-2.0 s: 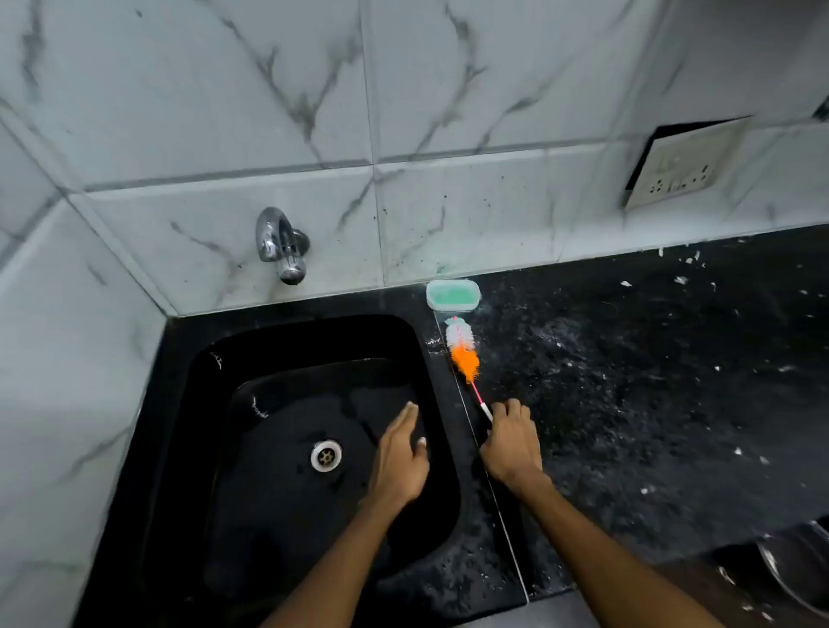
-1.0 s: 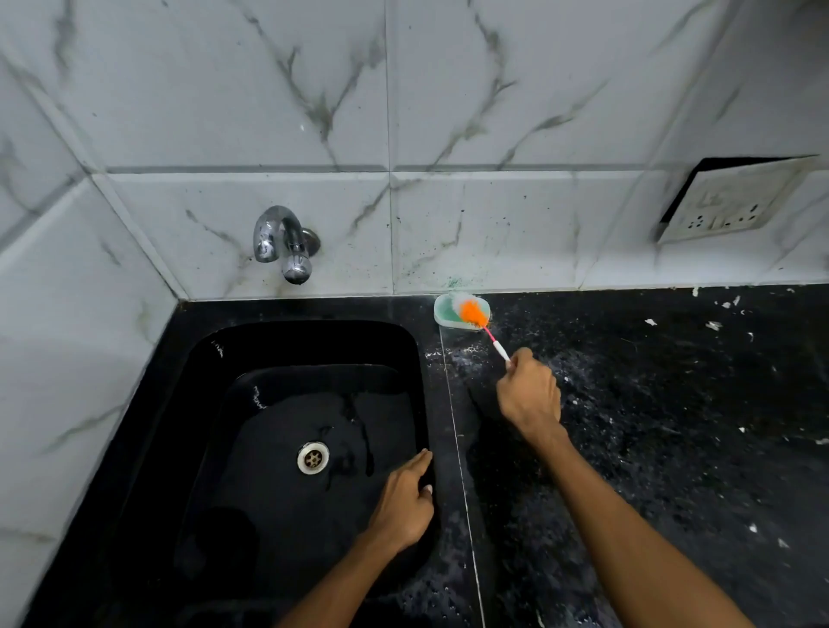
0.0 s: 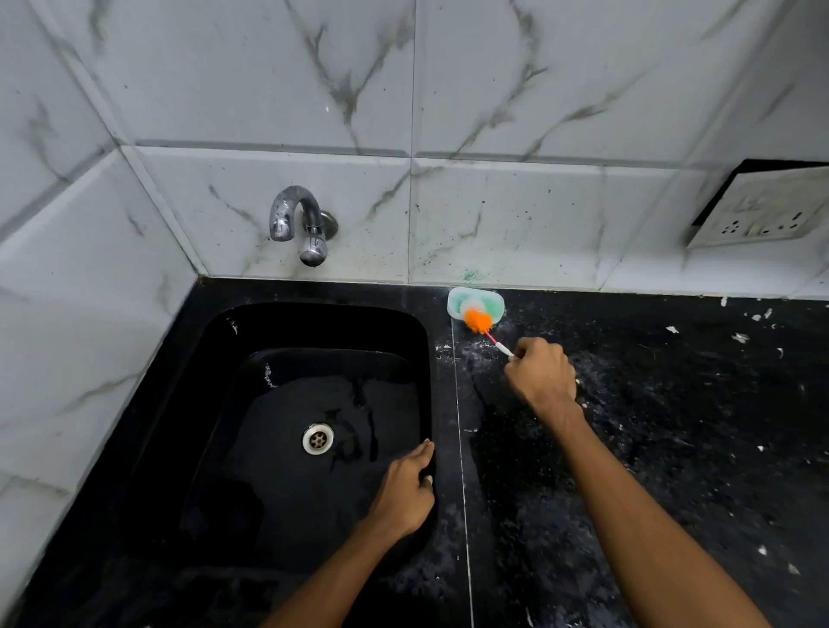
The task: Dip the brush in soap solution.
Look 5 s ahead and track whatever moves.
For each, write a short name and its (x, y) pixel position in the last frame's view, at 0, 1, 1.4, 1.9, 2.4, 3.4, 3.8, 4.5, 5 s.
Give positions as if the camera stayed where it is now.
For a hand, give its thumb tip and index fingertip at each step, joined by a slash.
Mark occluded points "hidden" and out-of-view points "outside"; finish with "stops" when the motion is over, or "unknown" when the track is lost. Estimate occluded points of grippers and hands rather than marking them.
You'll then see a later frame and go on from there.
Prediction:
orange and white bottle brush: (486, 331) (479, 334) (488, 325) (486, 333) (474, 333) (452, 332) (458, 330) (467, 327) (453, 325)
right hand: (522, 364)/(514, 364) (507, 366)/(502, 367) (511, 358)/(508, 357) (509, 365)/(511, 362) (462, 330)/(460, 326) (428, 373)/(420, 371) (435, 364)/(424, 361) (450, 340)/(449, 335) (448, 323)/(435, 327)

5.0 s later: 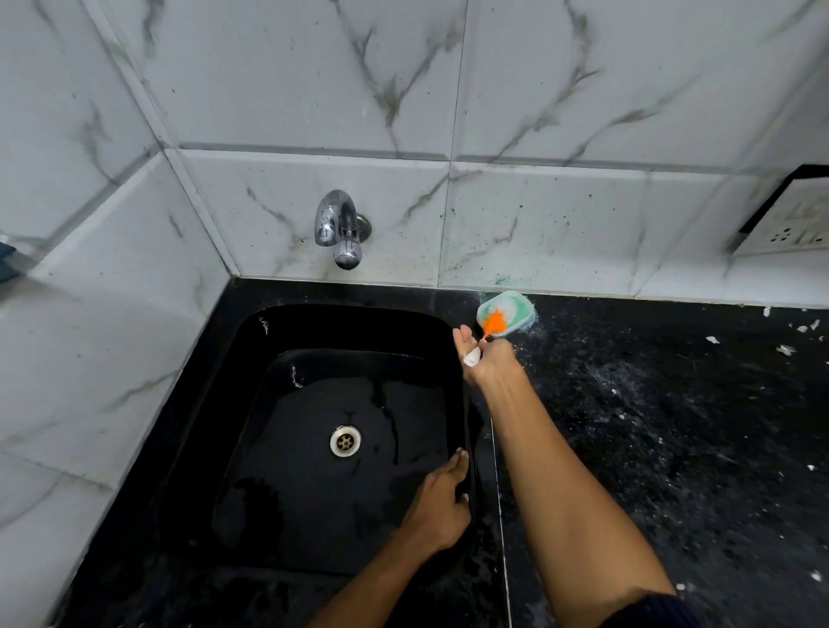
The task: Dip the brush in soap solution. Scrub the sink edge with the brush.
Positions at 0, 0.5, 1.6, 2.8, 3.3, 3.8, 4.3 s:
orange and white bottle brush: (488, 331) (491, 328) (503, 339) (241, 427) (249, 413) (262, 376) (249, 414)
left hand: (458, 494)/(459, 446) (458, 493)/(459, 445) (458, 494)/(460, 447) (257, 553)/(268, 542) (252, 553)/(265, 527) (252, 544)/(258, 514) (258, 541)/(263, 530)
right hand: (485, 329)/(470, 332) (483, 348)/(471, 341) (506, 374)/(493, 376) (283, 445)/(296, 468) (285, 440)/(295, 445) (298, 402)/(308, 401) (302, 411)/(310, 413)

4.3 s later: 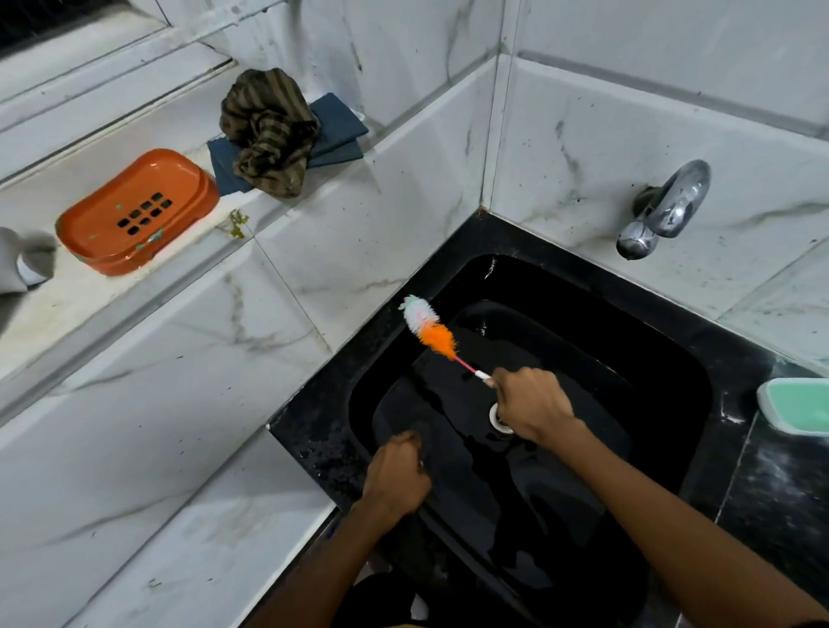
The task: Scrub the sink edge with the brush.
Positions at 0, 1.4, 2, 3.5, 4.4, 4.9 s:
orange and white bottle brush: (452, 355) (522, 301) (485, 312) (531, 321) (572, 357) (569, 358)
left hand: (414, 468)/(419, 460) (409, 446)/(418, 442) (390, 407)/(401, 376) (396, 356)/(405, 343) (403, 357)/(410, 339) (417, 364)/(416, 339)
right hand: (500, 381)/(504, 386) (539, 345)/(540, 342) (503, 361)/(501, 362) (512, 363)/(516, 360) (535, 390)/(545, 386) (550, 405)/(552, 399)

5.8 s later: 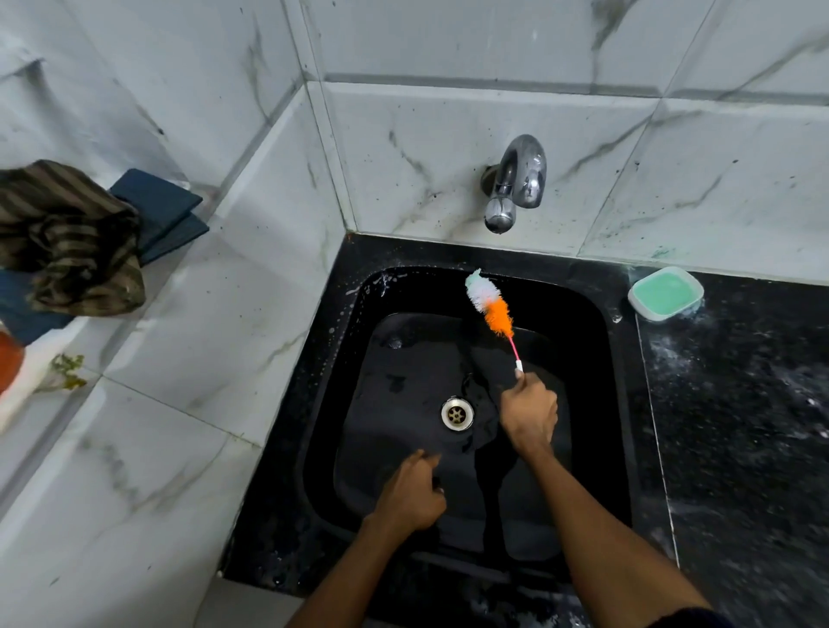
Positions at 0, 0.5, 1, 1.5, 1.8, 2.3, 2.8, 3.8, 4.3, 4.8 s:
orange and white bottle brush: (508, 334) (493, 311) (483, 283) (517, 278) (569, 306) (611, 325) (572, 310) (577, 322) (526, 339) (537, 327)
left hand: (438, 488)/(437, 455) (455, 500)/(459, 480) (440, 501)/(445, 483) (446, 507)/(455, 486) (463, 499)/(471, 473) (515, 532)/(509, 489) (519, 537)/(513, 499) (513, 531)/(507, 496) (522, 531)/(508, 504) (520, 532)/(509, 502)
right hand: (521, 376)/(517, 386) (526, 341)/(528, 354) (518, 306)/(525, 311) (556, 298)/(566, 301) (606, 343)/(615, 347) (645, 361)/(657, 369) (607, 342)/(610, 348) (586, 368)/(583, 371) (536, 381)/(534, 382) (548, 372)/(546, 371)

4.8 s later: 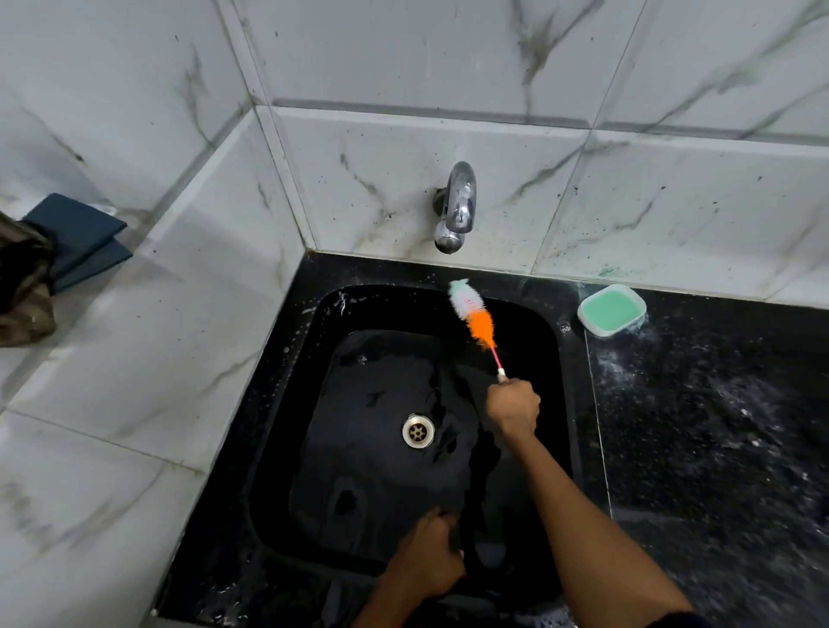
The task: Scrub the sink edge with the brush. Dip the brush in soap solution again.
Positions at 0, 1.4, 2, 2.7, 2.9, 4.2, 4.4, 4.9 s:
orange and white bottle brush: (490, 344) (595, 349) (581, 345) (572, 313) (543, 304) (611, 378) (610, 363) (641, 450)
left hand: (470, 552)/(463, 521) (469, 550)/(460, 502) (465, 545)/(459, 505) (464, 542)/(453, 501) (463, 543)/(454, 502) (464, 543)/(454, 505) (465, 547)/(456, 507) (463, 547)/(457, 512)
right hand: (500, 388)/(500, 387) (640, 363)/(658, 356) (627, 339)/(615, 329) (593, 309)/(598, 308) (555, 298)/(571, 296) (625, 356)/(619, 354) (631, 357)/(623, 355) (649, 426)/(647, 427)

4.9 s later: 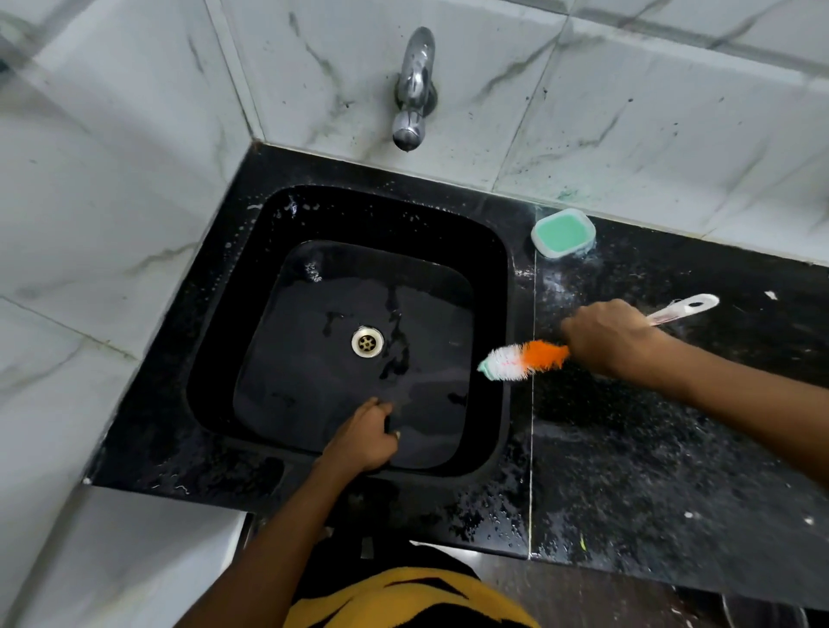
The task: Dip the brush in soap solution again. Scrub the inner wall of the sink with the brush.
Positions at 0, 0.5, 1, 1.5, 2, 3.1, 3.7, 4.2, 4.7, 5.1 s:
orange and white bottle brush: (565, 352) (571, 368) (539, 470) (542, 469) (399, 474) (375, 460) (289, 434) (266, 378) (287, 293) (294, 285)
left hand: (398, 436)/(397, 410) (399, 438)/(394, 405) (397, 433)/(391, 399) (386, 427)/(385, 403) (315, 415)/(313, 391) (245, 436)/(235, 436) (198, 463)/(179, 442) (210, 442)/(181, 424) stops
right hand: (575, 330)/(574, 333) (588, 357)/(583, 359) (546, 464)/(546, 469) (543, 457)/(546, 461) (408, 479)/(410, 480) (386, 463)/(388, 470) (315, 445)/(309, 439) (291, 380)/(286, 376) (303, 309)/(307, 307) (312, 301)/(317, 298)

